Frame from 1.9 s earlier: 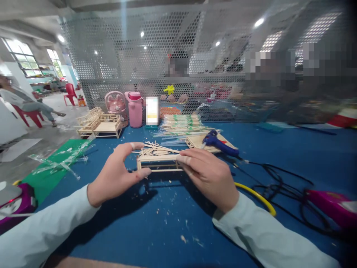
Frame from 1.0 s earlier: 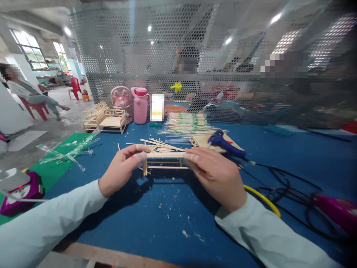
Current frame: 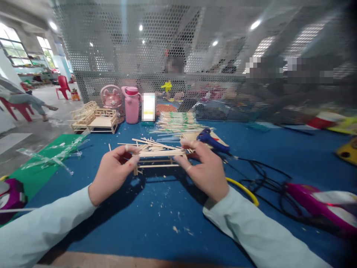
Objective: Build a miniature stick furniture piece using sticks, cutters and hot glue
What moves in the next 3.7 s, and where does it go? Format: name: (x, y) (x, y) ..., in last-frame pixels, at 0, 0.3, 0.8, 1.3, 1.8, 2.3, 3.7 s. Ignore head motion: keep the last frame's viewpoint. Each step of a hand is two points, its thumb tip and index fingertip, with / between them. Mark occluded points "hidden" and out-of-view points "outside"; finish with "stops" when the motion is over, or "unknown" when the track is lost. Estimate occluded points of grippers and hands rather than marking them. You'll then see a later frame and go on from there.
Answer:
miniature stick table: (158, 159) (159, 158) (159, 158) (158, 157) (158, 158) (163, 166) (156, 164)
left hand: (140, 156)/(140, 153) (140, 156)/(139, 153) (139, 157)/(140, 153) (141, 153)/(139, 147) (141, 161)/(139, 153) (140, 178)/(142, 173) (121, 158)/(130, 149)
right hand: (178, 155)/(179, 143) (182, 156)/(179, 147) (181, 153)/(177, 153) (180, 154)/(177, 153) (184, 153)/(178, 150) (188, 154)/(187, 155) (208, 143)/(209, 139)

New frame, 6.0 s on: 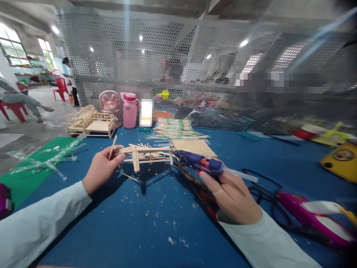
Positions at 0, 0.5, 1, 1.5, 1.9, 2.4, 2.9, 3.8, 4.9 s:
blue hot glue gun: (200, 162) (200, 161) (200, 163) (179, 159) (175, 160) (175, 161) (187, 163) (190, 166) (187, 160)
right hand: (202, 174)/(190, 166) (203, 176)/(193, 168) (203, 175)/(194, 174) (182, 159)/(169, 172) (178, 160)/(171, 175) (176, 162)/(171, 175) (184, 169)/(177, 175) (186, 176)/(180, 182) (185, 169)/(178, 165)

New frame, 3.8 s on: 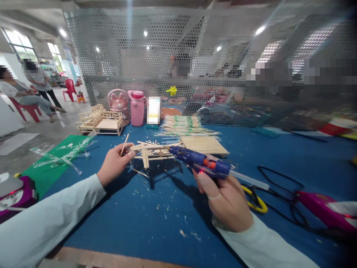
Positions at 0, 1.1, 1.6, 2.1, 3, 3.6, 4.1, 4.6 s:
blue hot glue gun: (202, 162) (199, 156) (197, 154) (203, 147) (206, 149) (208, 148) (179, 143) (190, 140)
right hand: (197, 172)/(191, 179) (197, 165)/(189, 162) (197, 162)/(187, 155) (202, 154)/(200, 160) (206, 156)/(210, 172) (208, 155)/(210, 166) (179, 150)/(176, 153) (190, 148)/(191, 157)

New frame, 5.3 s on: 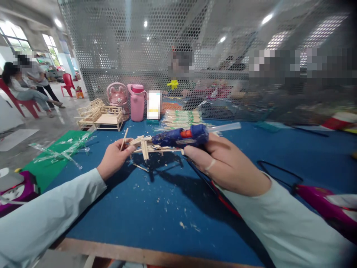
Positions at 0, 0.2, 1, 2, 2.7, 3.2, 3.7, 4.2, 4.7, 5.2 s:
miniature stick table: (157, 146) (158, 146) (156, 163) (156, 162) (163, 155) stops
blue hot glue gun: (183, 138) (191, 137) (209, 135) stops
thin wooden stick: (124, 139) (124, 139) hidden (194, 159) (167, 149) (160, 148) (164, 150) stops

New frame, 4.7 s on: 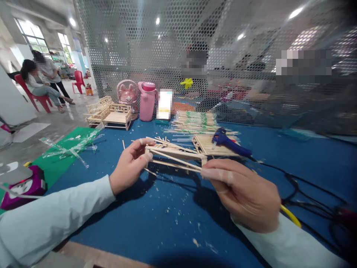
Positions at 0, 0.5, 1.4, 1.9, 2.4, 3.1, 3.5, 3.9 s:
right hand: (210, 171)/(199, 175) (204, 163)/(199, 166) (206, 162)/(201, 166) (206, 167)/(210, 150) (200, 161)/(197, 155) (198, 161)/(192, 152) (196, 160)/(191, 156) (196, 160)/(191, 156)

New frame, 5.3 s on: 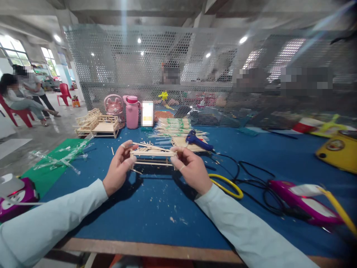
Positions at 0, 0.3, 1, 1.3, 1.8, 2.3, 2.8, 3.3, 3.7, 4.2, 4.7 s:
miniature stick table: (152, 157) (154, 165) (154, 175) (160, 172) (161, 172) (161, 172) (162, 171) (161, 173) (157, 176) stops
thin wooden stick: (137, 172) (134, 169) (129, 163) (127, 161) hidden hidden hidden hidden hidden hidden hidden
left hand: (135, 154)/(131, 143) (123, 145)/(126, 146) (129, 168)/(129, 169) (121, 160)/(121, 164) (133, 157)/(135, 147) (137, 161)/(140, 158) (140, 168)/(143, 157) (132, 155)/(137, 148) (132, 153)/(138, 162) (120, 145)/(119, 144) (137, 152)/(137, 147)
right hand: (171, 158)/(170, 152) (176, 175)/(174, 166) (165, 167)/(176, 168) (173, 165)/(181, 165) (201, 171)/(200, 169) (199, 180)/(196, 170) (213, 183)/(200, 175) (177, 177)/(178, 171) (175, 167)/(173, 156) (175, 162)/(172, 155) (177, 166)/(173, 161)

